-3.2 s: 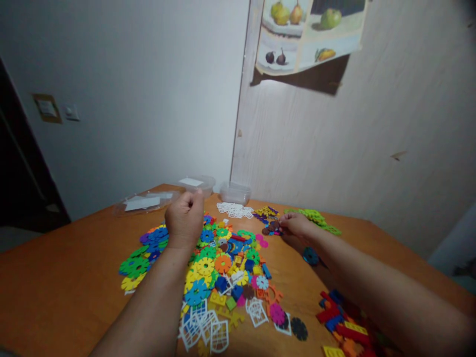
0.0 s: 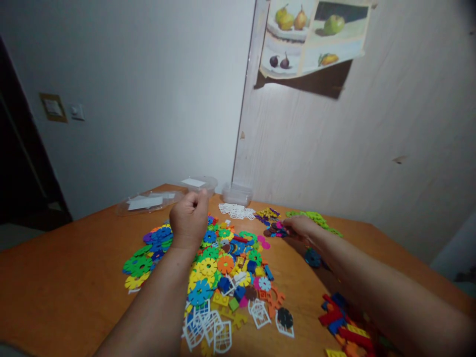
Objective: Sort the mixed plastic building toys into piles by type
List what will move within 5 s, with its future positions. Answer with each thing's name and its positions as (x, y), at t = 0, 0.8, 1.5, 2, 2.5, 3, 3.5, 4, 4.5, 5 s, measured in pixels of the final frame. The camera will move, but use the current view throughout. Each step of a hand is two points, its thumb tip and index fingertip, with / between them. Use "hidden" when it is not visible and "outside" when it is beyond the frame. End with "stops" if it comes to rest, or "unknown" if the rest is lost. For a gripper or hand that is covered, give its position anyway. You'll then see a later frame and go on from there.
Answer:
narrow blue brick: (269, 273) (269, 273) (269, 273) (269, 273) (269, 273) (269, 273) (269, 268) (301, 253) (359, 304) hidden
right hand: (275, 222)/(284, 228) (291, 326)/(295, 312) unknown

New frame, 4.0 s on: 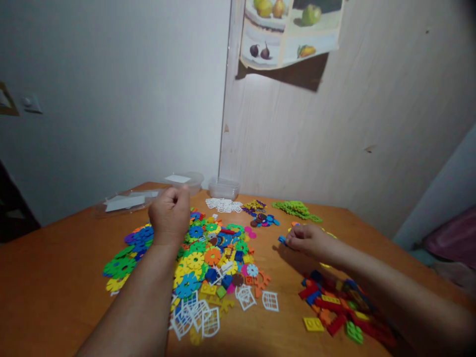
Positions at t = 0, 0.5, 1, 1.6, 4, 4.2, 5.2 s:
narrow blue brick: (283, 240) (331, 279) hidden hidden hidden hidden hidden
orange toothed building piece: (262, 282) (262, 282) (262, 282) (260, 283) (257, 205) stops
right hand: (284, 245)/(294, 251) (334, 285)/(345, 292) (277, 279)/(278, 280) (263, 277)/(264, 273) (253, 213)/(257, 224) (254, 216)/(257, 226) (254, 241)/(257, 238)

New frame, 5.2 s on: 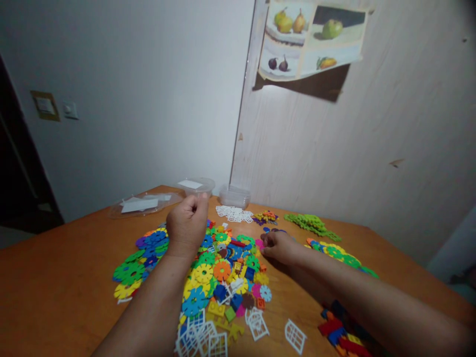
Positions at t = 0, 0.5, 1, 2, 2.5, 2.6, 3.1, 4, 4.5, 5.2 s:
small magenta round disc: (263, 250) (274, 242) stops
small magenta round disc: (259, 243) (259, 243) (260, 242) (281, 230) hidden hidden hidden hidden hidden hidden
pale blue snowflake disc: (266, 293) (266, 293) (266, 293) (266, 293) (266, 293) (266, 293) (266, 293) (266, 293) (267, 292) (277, 232)
right hand: (265, 254)/(269, 251) (274, 246)/(283, 241) (267, 249)/(264, 244) (278, 229)/(286, 232) (270, 255)/(275, 256) (269, 267)/(271, 263) (267, 275)/(271, 272) (318, 300)/(321, 300) (274, 305)/(273, 293) (276, 231)/(284, 233)

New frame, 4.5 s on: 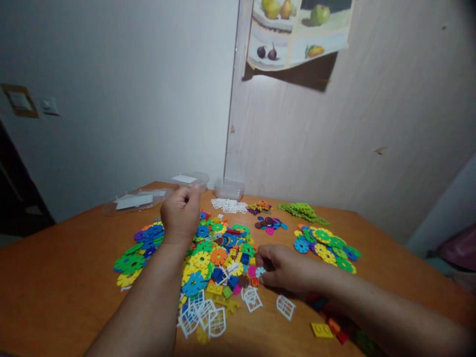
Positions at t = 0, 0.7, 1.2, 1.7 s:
pale blue snowflake disc: (260, 273) (270, 220) stops
small green brick: hidden (249, 238) (248, 238) (276, 228)
right hand: (267, 284)/(266, 274) (269, 220)/(276, 221) (244, 245)/(254, 241) (277, 229)/(282, 233)

